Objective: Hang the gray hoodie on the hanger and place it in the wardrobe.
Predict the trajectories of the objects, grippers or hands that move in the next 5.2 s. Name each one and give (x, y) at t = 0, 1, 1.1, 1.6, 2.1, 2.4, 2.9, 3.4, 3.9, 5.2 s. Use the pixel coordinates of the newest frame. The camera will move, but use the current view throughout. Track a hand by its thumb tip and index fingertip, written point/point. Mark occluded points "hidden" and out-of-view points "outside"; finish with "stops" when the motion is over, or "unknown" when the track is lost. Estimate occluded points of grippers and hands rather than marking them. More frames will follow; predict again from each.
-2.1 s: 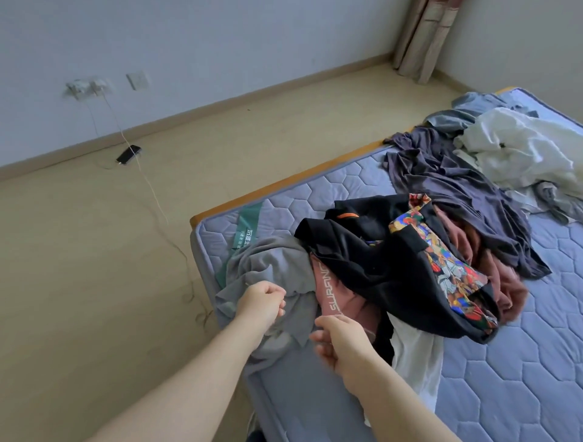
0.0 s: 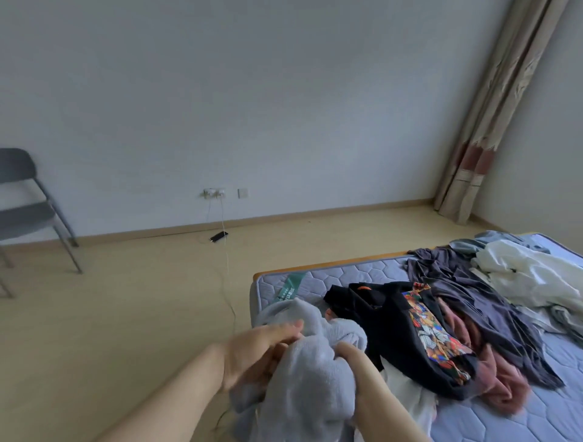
light gray sweat garment: (305, 374) (251, 295) (255, 300) (252, 308) (254, 352) (257, 380) (155, 426) outside hidden hidden
left hand: (318, 337)/(317, 360) (249, 247)/(254, 241) (251, 255)/(261, 247) (240, 268)/(257, 247) (233, 286)/(250, 238) (240, 291)/(211, 283) (73, 308)/(91, 303) unknown
right hand: (324, 372)/(327, 367) (279, 269)/(297, 219) (270, 269)/(289, 218) (257, 280)/(268, 253) (251, 287)/(246, 283) (245, 296)/(240, 293) (138, 345)/(136, 344) outside unknown

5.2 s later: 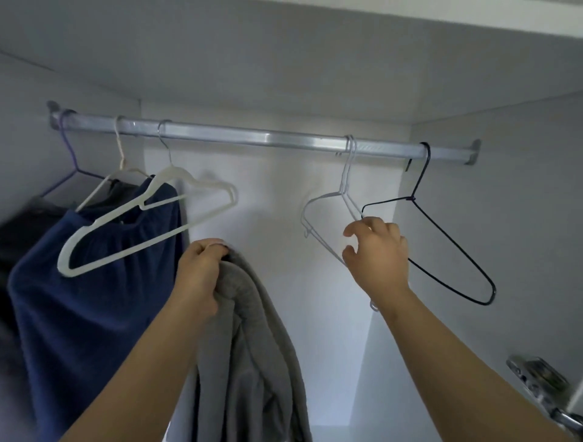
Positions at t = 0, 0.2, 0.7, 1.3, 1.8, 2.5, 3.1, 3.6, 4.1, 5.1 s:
light gray sweat garment: (246, 355) (262, 339) (258, 325) (236, 337) (238, 405) outside (205, 424) (198, 418) (227, 439) (225, 439)
white wire hanger: (332, 223) (332, 223) (322, 227) (311, 214) (262, 309) (285, 387) (315, 414) (304, 418) (320, 413) (305, 388)
left hand: (221, 242)/(227, 243) (240, 231)/(246, 231) (250, 231)/(253, 230) (228, 241)/(232, 240) (248, 297)/(251, 281) (272, 372)/(278, 366) (214, 324)/(207, 331) (236, 338)/(234, 339) (247, 338)/(247, 340) (261, 360)/(263, 353)
right hand: (353, 245)/(344, 227) (392, 251)/(371, 222) (376, 259)/(375, 260) (332, 230)/(327, 245) (295, 340)/(307, 356) (281, 371)/(283, 378) (328, 381)/(340, 403) (320, 386)/(337, 402) (338, 382)/(351, 400) (312, 371)/(316, 378)

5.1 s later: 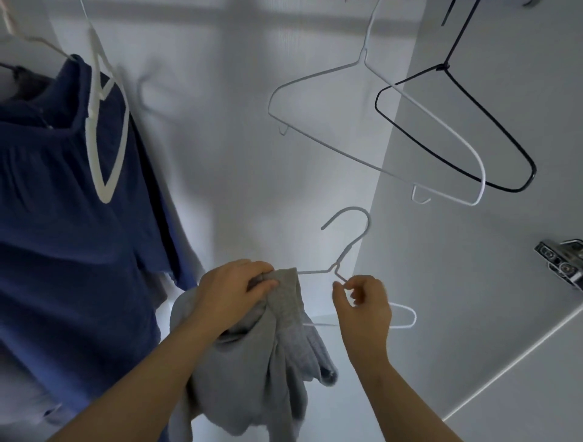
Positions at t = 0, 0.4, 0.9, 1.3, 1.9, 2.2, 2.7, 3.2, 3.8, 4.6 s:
light gray sweat garment: (251, 355) (240, 366) (256, 350) (243, 373) (254, 374) (267, 353) (275, 346) (290, 350) (268, 358) (284, 355)
white wire hanger: (323, 296) (333, 305) (300, 275) (278, 312) (275, 324) (284, 309) (290, 294) (292, 297) (273, 287) (290, 287)
left hand: (277, 277)/(275, 269) (274, 282)/(273, 270) (233, 265)/(235, 256) (209, 286)/(214, 280) (231, 311)/(223, 312) (240, 298)/(247, 289) (248, 278)/(246, 271) (245, 279)/(250, 271) (241, 262)/(251, 262) (265, 262)/(268, 265)
right hand: (332, 280)/(341, 288) (272, 330)/(277, 327) (308, 416)/(302, 389) (353, 400)/(352, 386) (344, 333)/(346, 341) (291, 305)/(287, 297) (318, 279)/(335, 285) (320, 276)/(335, 295) (345, 290)/(343, 273) (304, 266)/(316, 287)

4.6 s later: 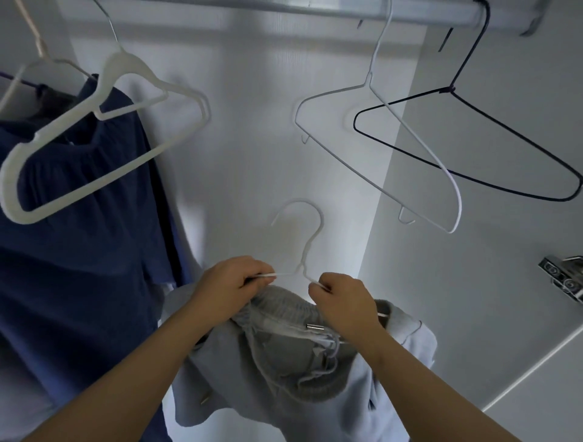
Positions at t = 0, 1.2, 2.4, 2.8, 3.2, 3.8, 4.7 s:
light gray sweat garment: (296, 369) (202, 59) (150, 173) (150, 173) (150, 173) hidden hidden
white wire hanger: (299, 301) (268, 69) (224, 116) (224, 116) hidden hidden hidden
left hand: (275, 275)/(278, 278) (175, 41)/(187, 41) (208, 38)/(216, 46) (375, 108)/(386, 113) outside unknown
right hand: (313, 279)/(325, 301) (250, 26)/(250, 20) (237, 70)/(232, 82) (399, 131)/(390, 136) outside unknown

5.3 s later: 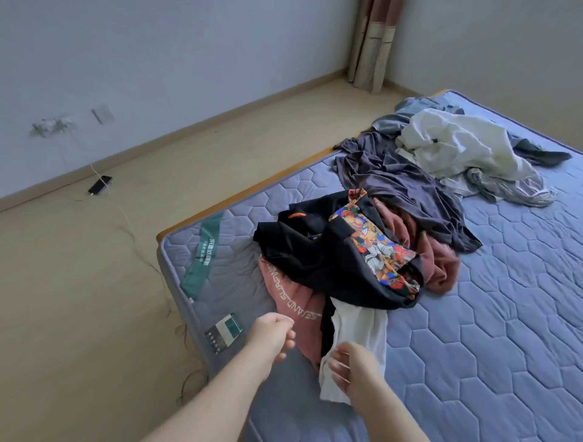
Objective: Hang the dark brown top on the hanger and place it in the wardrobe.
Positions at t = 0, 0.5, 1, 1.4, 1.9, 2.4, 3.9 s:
dark purplish-brown top: (405, 187) (405, 187) (405, 187) (397, 193) (379, 204) (335, 237) (324, 341)
left hand: (285, 322)/(293, 323) (366, 227)/(369, 220) (374, 241)/(369, 231) (371, 244)/(368, 235) (345, 229)/(359, 241) (276, 290)/(280, 297) (233, 416)/(238, 418)
right hand: (337, 356)/(336, 353) (396, 238)/(392, 234) (413, 226)/(416, 210) (405, 223)/(406, 223) (346, 244)/(350, 253) (280, 321)/(289, 326) outside

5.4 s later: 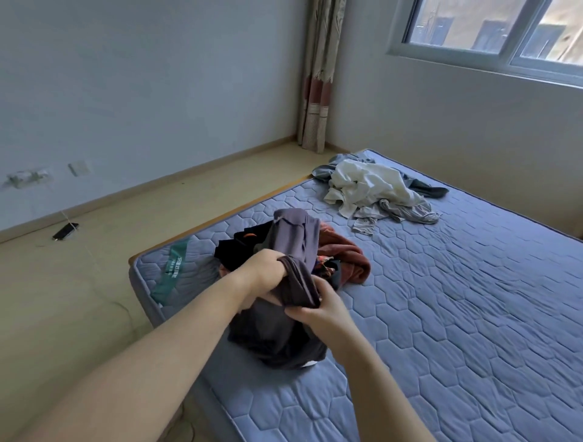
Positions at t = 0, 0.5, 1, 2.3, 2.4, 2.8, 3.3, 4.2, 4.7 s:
dark purplish-brown top: (287, 287) (301, 276) (316, 321) (192, 329) (166, 344) outside hidden hidden hidden
left hand: (284, 268)/(300, 281) (284, 239)/(305, 215) (303, 297)/(305, 295) (161, 216)/(149, 218) (118, 230)/(99, 234) outside unknown
right hand: (280, 311)/(291, 280) (332, 290)/(310, 253) (354, 291)/(343, 271) (174, 274)/(170, 255) (135, 275)/(134, 285) outside unknown

